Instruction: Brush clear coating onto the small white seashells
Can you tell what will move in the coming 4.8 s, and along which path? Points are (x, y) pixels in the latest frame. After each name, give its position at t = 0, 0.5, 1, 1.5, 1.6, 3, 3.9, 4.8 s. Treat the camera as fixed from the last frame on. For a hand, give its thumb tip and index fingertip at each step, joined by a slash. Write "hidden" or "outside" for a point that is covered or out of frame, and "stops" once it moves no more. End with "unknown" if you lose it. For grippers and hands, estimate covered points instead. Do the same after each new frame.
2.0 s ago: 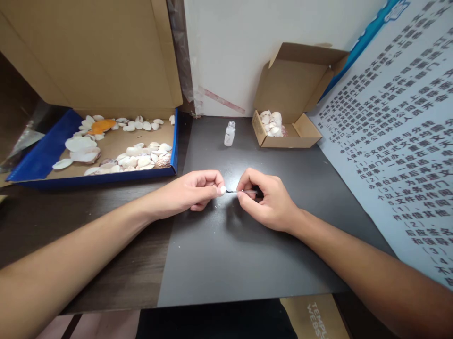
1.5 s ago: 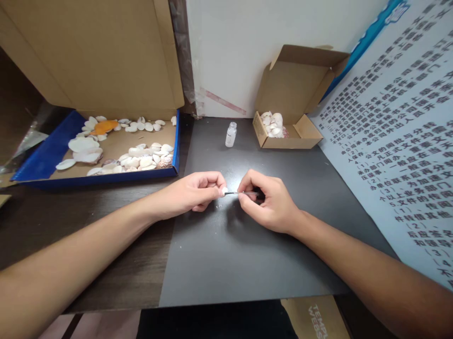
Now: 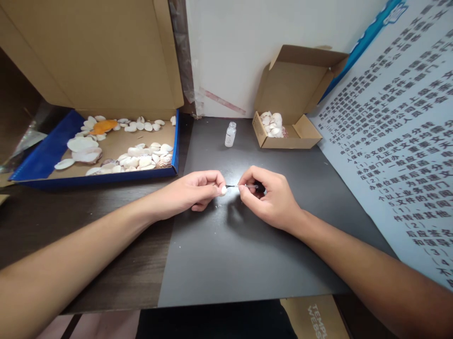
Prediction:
small white seashell: (224, 190) (223, 190) (224, 190) (224, 190) (223, 190) (221, 184) (221, 175) (224, 181)
left hand: (228, 190)/(221, 194) (228, 191)/(222, 194) (231, 190)/(221, 194) (231, 190)/(221, 194) (233, 190)/(221, 194) (230, 185)/(216, 189) (225, 175)/(213, 181) (229, 184)/(219, 188)
right hand: (241, 190)/(243, 193) (243, 189)/(244, 193) (243, 191)/(243, 195) (245, 191)/(246, 195) (244, 192)/(245, 196) (246, 192)/(246, 193) (239, 180)/(239, 185) (239, 187)/(240, 192)

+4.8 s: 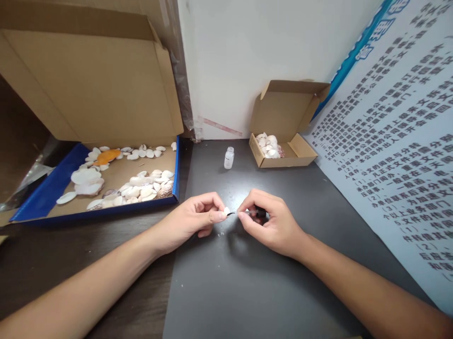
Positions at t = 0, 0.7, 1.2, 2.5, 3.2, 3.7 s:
small white seashell: (226, 211) (227, 213) (227, 212) (227, 209) (226, 211) (233, 231)
black-capped applicator brush: (245, 213) (247, 213) (248, 213) (245, 207) (246, 206) (246, 203)
left hand: (231, 215)/(221, 218) (232, 215)/(223, 218) (230, 214)/(224, 216) (229, 212)/(222, 214) (231, 212)/(223, 215) (236, 236)/(229, 239)
right hand: (241, 215)/(242, 221) (242, 216)/(245, 221) (242, 220)/(243, 218) (241, 212)/(243, 214) (240, 209)/(241, 213) (241, 201)/(242, 207)

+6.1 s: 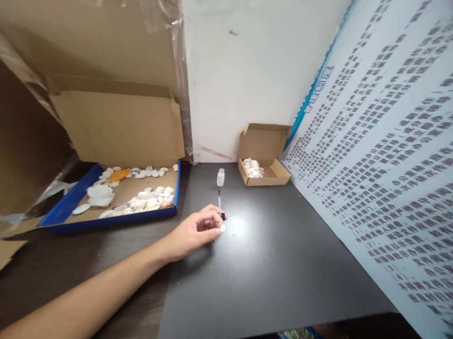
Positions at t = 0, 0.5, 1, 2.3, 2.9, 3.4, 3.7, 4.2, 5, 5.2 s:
small white seashell: (222, 228) (221, 226) (221, 226) (211, 207) stops
black-capped applicator brush: (221, 207) (221, 207) (221, 207) (228, 206) stops
left hand: (227, 231)/(221, 234) (225, 230)/(219, 232) (225, 230)/(220, 232) (213, 207)/(210, 211) (213, 204)/(205, 210) (211, 203)/(204, 209) (211, 204)/(204, 210) stops

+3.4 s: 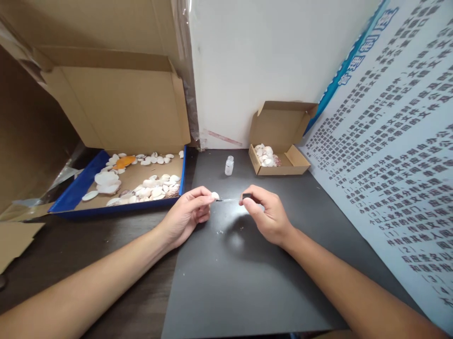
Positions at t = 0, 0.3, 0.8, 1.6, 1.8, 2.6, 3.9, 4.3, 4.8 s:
black-capped applicator brush: (236, 199) (236, 199) (238, 197) (236, 196) (235, 198) (235, 194) (234, 196) (235, 193) (256, 205)
right hand: (242, 199)/(245, 209) (242, 200)/(244, 208) (244, 196)/(246, 206) (242, 195)/(245, 205) (243, 195)/(243, 206) (241, 193)/(242, 204) (237, 198)/(238, 204) (240, 198)/(241, 201) (247, 197)/(253, 203)

